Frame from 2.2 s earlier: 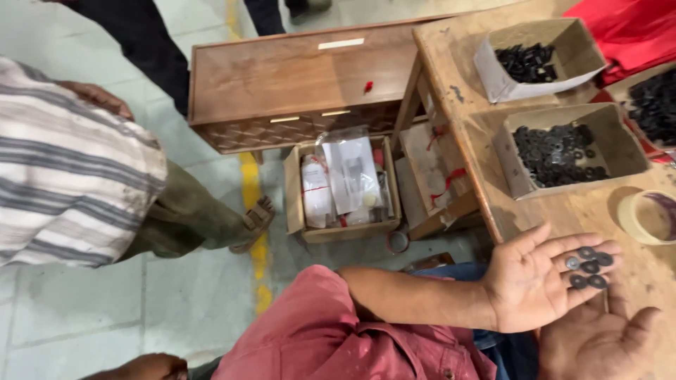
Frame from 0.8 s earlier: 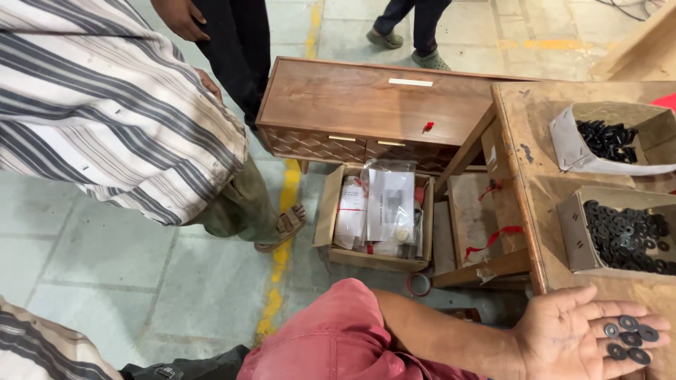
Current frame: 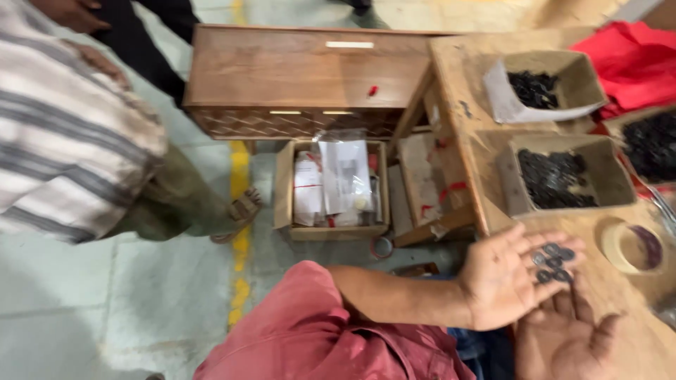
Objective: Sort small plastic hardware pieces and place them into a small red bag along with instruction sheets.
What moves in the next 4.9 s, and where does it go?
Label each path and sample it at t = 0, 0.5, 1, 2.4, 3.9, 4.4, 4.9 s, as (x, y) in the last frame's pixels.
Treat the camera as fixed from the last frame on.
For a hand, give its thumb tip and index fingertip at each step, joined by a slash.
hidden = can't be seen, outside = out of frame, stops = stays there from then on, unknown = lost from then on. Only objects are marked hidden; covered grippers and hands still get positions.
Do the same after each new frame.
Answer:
small black washers: (552, 263) (557, 263) (557, 264) (552, 259) (532, 276) (521, 285) (541, 294)
left hand: (522, 224)/(568, 240) (519, 223)/(569, 237) (518, 222)/(567, 236) (512, 222)/(559, 232) (527, 255)/(551, 259) (528, 247)/(561, 258) (522, 244)/(549, 239)
right hand: (622, 316)/(573, 271) (621, 311)/(570, 265) (633, 316)/(584, 270) (614, 320)/outside (549, 283)/(547, 273) (552, 295)/(546, 277) (581, 308)/(562, 276)

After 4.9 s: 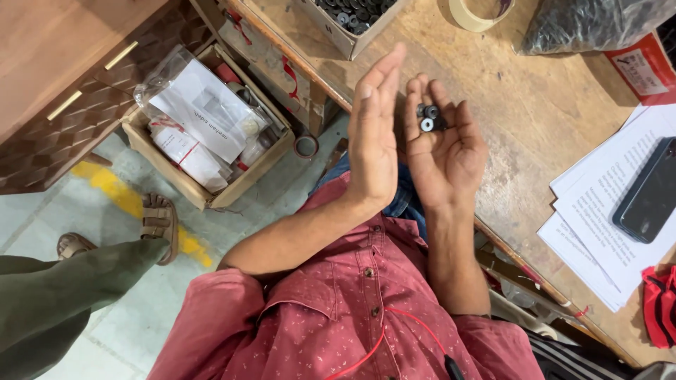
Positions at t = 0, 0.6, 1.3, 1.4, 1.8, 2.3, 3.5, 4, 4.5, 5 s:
small black washers: (430, 118) (418, 129) (417, 125) (417, 129) (415, 145) (415, 144) (421, 147) stops
left hand: (366, 93)/(395, 59) (374, 79)/(444, 60) (353, 76)/(438, 48) (355, 77)/(439, 51) (366, 84)/(447, 66) (363, 84)/(447, 65) (370, 86)/(454, 69) (370, 87)/(454, 70) (374, 86)/(459, 72) (376, 87)/(461, 73)
right hand: (468, 104)/(437, 85) (482, 132)/(477, 104) (415, 158)/(420, 147) (420, 155)/(425, 143) (424, 150)/(425, 136) (418, 158)/(422, 141) (435, 159)/(436, 135) (440, 156)/(439, 131) (443, 153)/(446, 136) (464, 140)/(456, 123)

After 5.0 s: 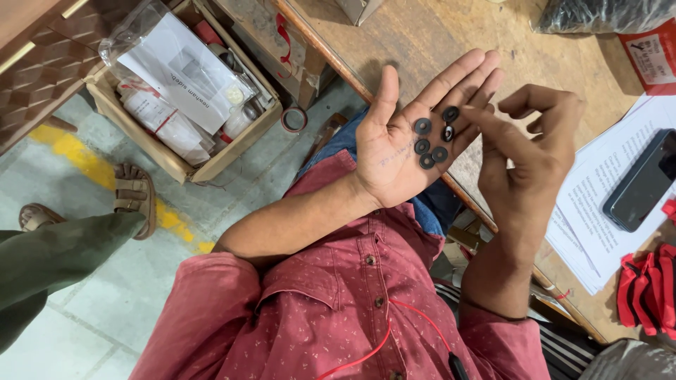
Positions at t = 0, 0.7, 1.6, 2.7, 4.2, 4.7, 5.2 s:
small black washers: (434, 137) (436, 133) (434, 133) (520, 114) (572, 116) (582, 117) (536, 111)
left hand: (383, 65)/(480, 52) (385, 64)/(482, 51) (384, 60)/(477, 44) (547, 119)/(614, 78) (499, 118)/(526, 95) (496, 120)/(527, 99) (481, 68)/(505, 56)
right hand: (478, 129)/(473, 111) (467, 167)/(436, 142) (494, 163)/(493, 142) (521, 101)/(516, 87) (627, 100)/(592, 76) (625, 109)/(604, 69) (547, 113)/(555, 80)

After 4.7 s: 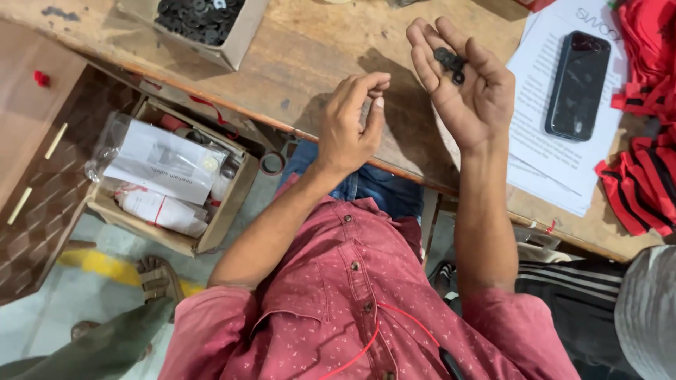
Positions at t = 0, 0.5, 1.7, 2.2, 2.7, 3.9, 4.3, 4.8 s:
small black washers: (450, 64) (410, 77) hidden hidden hidden hidden hidden hidden
red hardware zip pouch: hidden hidden hidden (452, 56) (380, 89) (363, 89) (364, 96) (368, 106)
left hand: (377, 100)/(385, 74) (353, 65)/(373, 47) (344, 62)/(359, 77) (347, 41)/(360, 29) (391, 128)/(377, 121) (375, 159)/(384, 134) (357, 152)/(372, 145) (336, 121)/(350, 95)
right hand: (475, 43)/(443, 21) (418, 75)/(409, 48) outside (522, 64)/(521, 57) (434, 143)/(415, 131) (400, 128)/(398, 117) (390, 146)/(393, 130) (405, 128)/(405, 123)

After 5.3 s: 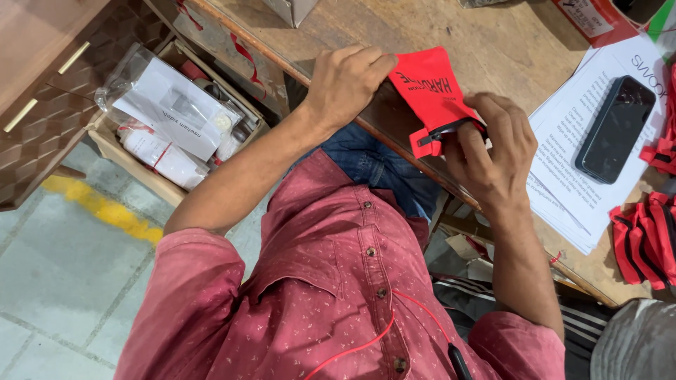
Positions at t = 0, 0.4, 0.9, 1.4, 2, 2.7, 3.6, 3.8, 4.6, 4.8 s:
red hardware zip pouch: (434, 97) (427, 92) (426, 90) (430, 81) (435, 55) (427, 68) (446, 61) (438, 40) (466, 43) (472, 42)
left hand: (380, 67)/(386, 63) (376, 69)/(376, 70) (379, 70)/(382, 64) (373, 45)/(379, 45) (448, 115)/(458, 96) (331, 23)/(352, 31) unknown
right hand: (456, 130)/(466, 121) (445, 135)/(444, 120) (445, 131)/(455, 129) (451, 125)/(467, 106) (449, 123)/(465, 76) (452, 118)/(460, 107) (463, 112)/(479, 97) (461, 113)/(475, 90) (465, 103)/(476, 85) (477, 99)/(486, 84)

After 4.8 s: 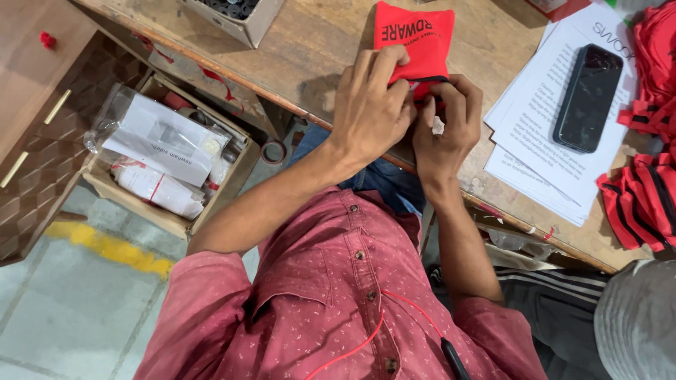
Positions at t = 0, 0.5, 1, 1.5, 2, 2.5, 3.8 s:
red hardware zip pouch: (415, 47) (409, 44) (406, 52) (397, 64) (372, 47) (385, 74) (347, 48)
folded white instruction sheet: hidden (421, 86) (407, 95) (404, 120) (408, 114) (412, 108) (387, 117)
left hand: (406, 98)/(400, 93) (413, 97)/(413, 78) (393, 107)/(410, 79) (404, 81)/(418, 43) (419, 107)/(430, 87) (367, 47)/(364, 17) (407, 176)/(385, 55)
right hand: (431, 99)/(436, 85) (417, 108)/(415, 89) (425, 94)/(415, 93) (425, 103)/(414, 101) (418, 108)/(414, 94) (424, 104)/(414, 102) (399, 187)/(404, 159)

